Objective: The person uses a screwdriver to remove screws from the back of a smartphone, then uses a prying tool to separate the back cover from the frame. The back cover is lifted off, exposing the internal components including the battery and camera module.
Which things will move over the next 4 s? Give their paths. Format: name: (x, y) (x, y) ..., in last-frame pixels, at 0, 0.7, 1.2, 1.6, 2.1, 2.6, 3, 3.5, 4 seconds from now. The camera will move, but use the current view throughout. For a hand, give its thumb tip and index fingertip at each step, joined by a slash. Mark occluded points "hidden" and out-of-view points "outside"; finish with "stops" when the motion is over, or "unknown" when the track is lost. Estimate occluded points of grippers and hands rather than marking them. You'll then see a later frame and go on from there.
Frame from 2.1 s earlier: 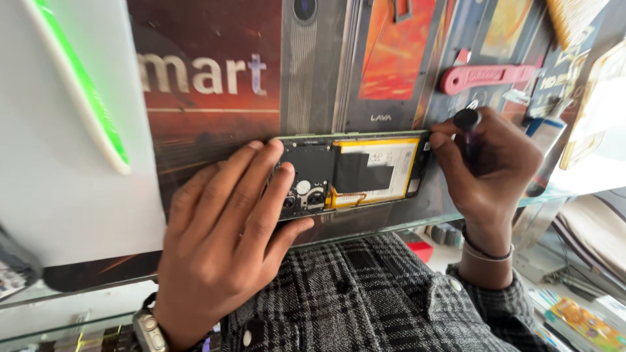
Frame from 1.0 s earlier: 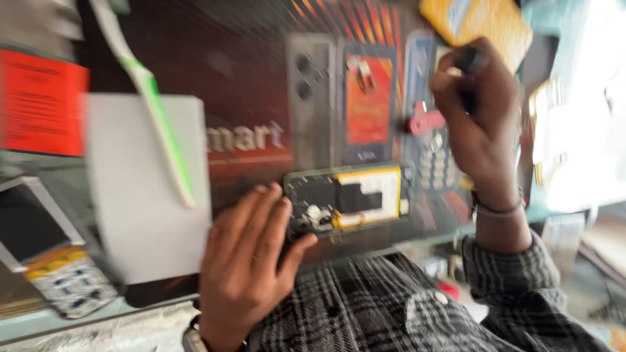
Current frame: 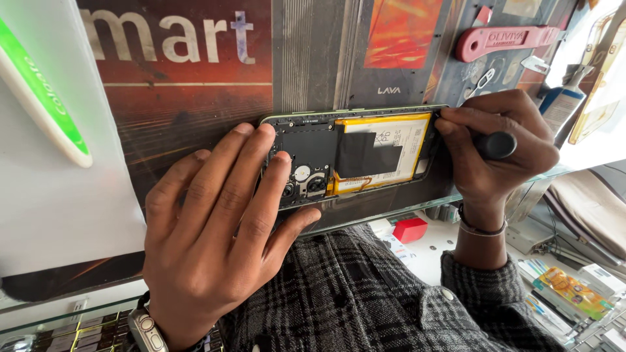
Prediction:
purple and black precision screwdriver: (489, 146) (461, 187) outside (521, 51) (500, 174) (493, 172) (485, 175) (498, 161) (489, 167)
left hand: (308, 216)/(280, 158) (309, 219)/(274, 164) (317, 238)/(272, 183) (319, 234)/(274, 172) (313, 218)/(271, 160) (314, 216)/(277, 159) (315, 216)/(279, 159) stops
right hand: (445, 116)/(455, 111) (447, 130)/(454, 120) outside (470, 49)/(496, 62) (454, 145)/(465, 148) (446, 136)/(459, 133) stops

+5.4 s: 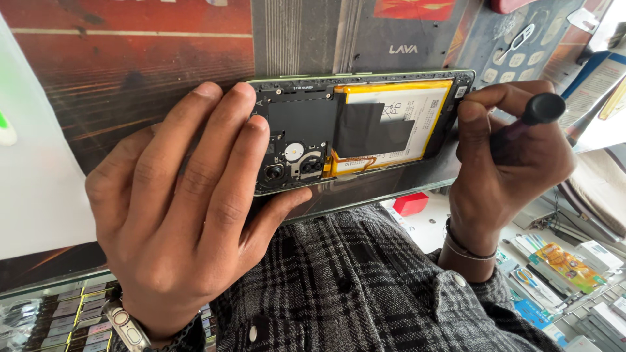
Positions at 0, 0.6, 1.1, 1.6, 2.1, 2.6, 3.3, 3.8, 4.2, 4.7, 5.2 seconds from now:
purple and black precision screwdriver: (518, 127) (467, 172) outside (487, 80) (477, 144) (470, 151) (460, 173) outside (480, 61) (485, 175) (462, 166)
left hand: (302, 187)/(255, 124) (296, 194)/(249, 131) (299, 217)/(245, 149) (297, 213)/(237, 150) (284, 190)/(230, 125) (287, 185)/(234, 119) (283, 196)/(230, 130) (291, 214)/(236, 143) (291, 208)/(230, 136) (287, 180)/(234, 118) (288, 181)/(238, 116)
right hand: (468, 98)/(476, 100) (461, 120)/(465, 108) outside unknown

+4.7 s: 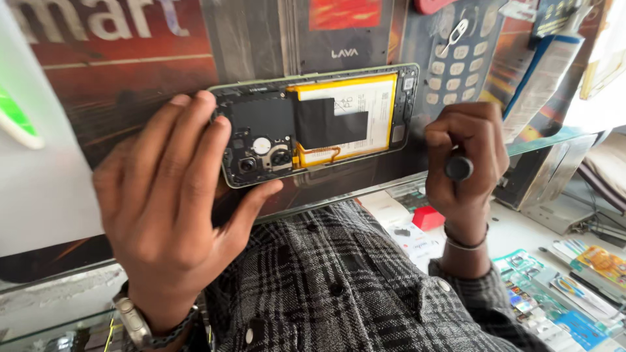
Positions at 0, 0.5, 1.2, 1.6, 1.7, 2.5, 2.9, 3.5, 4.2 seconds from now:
purple and black precision screwdriver: (459, 166) (438, 160) (426, 177) (425, 186) (500, 184) (519, 46) (531, 65) (511, 68) (503, 85)
left hand: (274, 178)/(222, 124) (275, 180)/(227, 123) (273, 179)/(225, 126) (275, 180)/(226, 127) (278, 179)/(225, 125) (282, 191)/(200, 110) (274, 187)/(188, 98) (278, 190)/(191, 102) (275, 191)/(198, 102)
right hand: (434, 117)/(442, 124) (425, 116)/(431, 116) (419, 131)/(423, 121) (425, 137)/(425, 118) (462, 149)/(465, 111) (503, 43)/(594, 8) (522, 65)/(618, 52) (512, 58)/(549, 39) (476, 85)/(560, 77)

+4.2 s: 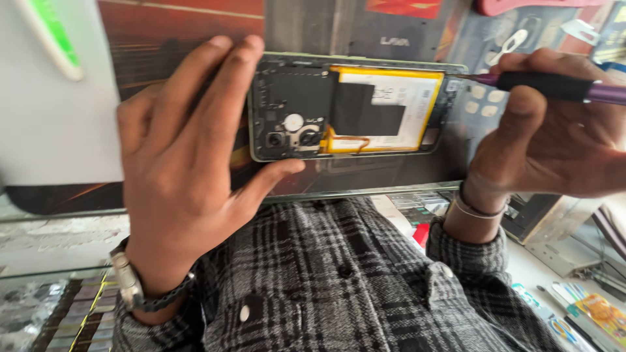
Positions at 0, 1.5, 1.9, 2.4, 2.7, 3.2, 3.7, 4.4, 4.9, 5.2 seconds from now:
purple and black precision screwdriver: (558, 87) (551, 85) (594, 88) outside outside (607, 88) outside outside outside outside
left hand: (301, 167)/(244, 57) (297, 176)/(238, 71) (294, 185)/(218, 55) (316, 192)/(258, 60) (316, 194)/(258, 70) (317, 185)/(264, 67) (315, 177)/(265, 60) (316, 173)/(267, 58) stops
right hand: (528, 84)/(624, 83) (513, 73)/(612, 55) (495, 90)/outside (526, 88)/outside (535, 108)/outside (521, 82)/outside (541, 85)/outside (548, 69)/outside (549, 64)/outside (550, 61)/outside

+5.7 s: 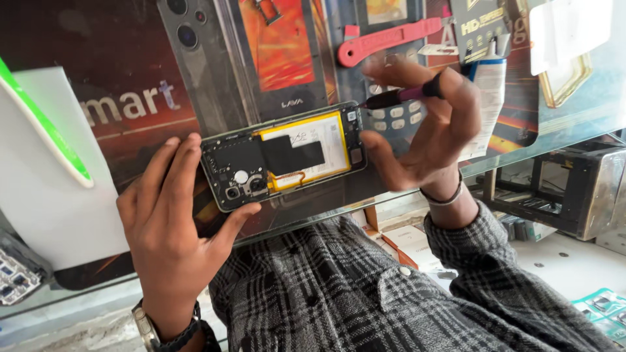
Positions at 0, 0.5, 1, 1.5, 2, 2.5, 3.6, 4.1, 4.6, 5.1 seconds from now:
purple and black precision screwdriver: (403, 95) (402, 99) (399, 99) (412, 96) (408, 92) (408, 98) (404, 128) (403, 119) (419, 115) (418, 124)
left hand: (257, 206)/(192, 147) (257, 210)/(193, 151) (257, 211)/(195, 153) (258, 209)/(196, 152) (260, 207)/(200, 152) (259, 210)/(202, 152) (254, 209)/(193, 155) (250, 212)/(195, 161) (357, 174)/(332, 119) (356, 168)/(333, 107)
right hand: (366, 119)/(442, 89) (371, 118)/(451, 88) (377, 107)/(458, 71) (384, 108)/(476, 79) (376, 106)/(470, 81) (375, 105)/(454, 92) (379, 130)/(451, 126) (367, 136)/(444, 130) (380, 126)/(480, 115) (375, 126)/(473, 121)

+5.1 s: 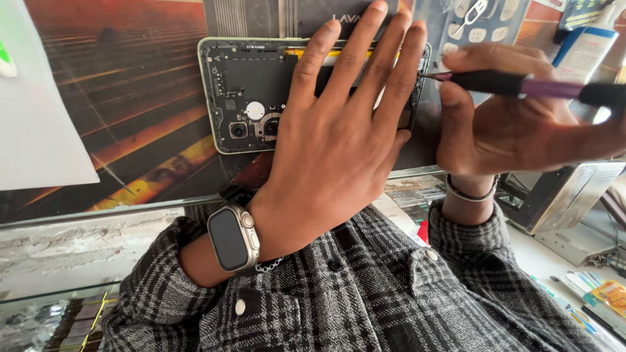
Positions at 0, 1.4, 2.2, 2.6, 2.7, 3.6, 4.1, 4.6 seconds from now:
purple and black precision screwdriver: (528, 86) (532, 77) (537, 87) (552, 81) (546, 77) (518, 107) (567, 93) (577, 113)
left hand: (404, 129)/(410, 31) (366, 120)/(421, 23) (391, 118)/(403, 34) (400, 124)/(400, 36) (400, 125)/(401, 35) (414, 143)/(421, 42) (429, 148)/(444, 38) (445, 151)/(510, 34)
right hand: (447, 77)/outside (462, 74)/outside (479, 75)/outside (496, 86)/outside (495, 79)/outside (455, 100)/outside (476, 102)/outside (492, 111)/outside

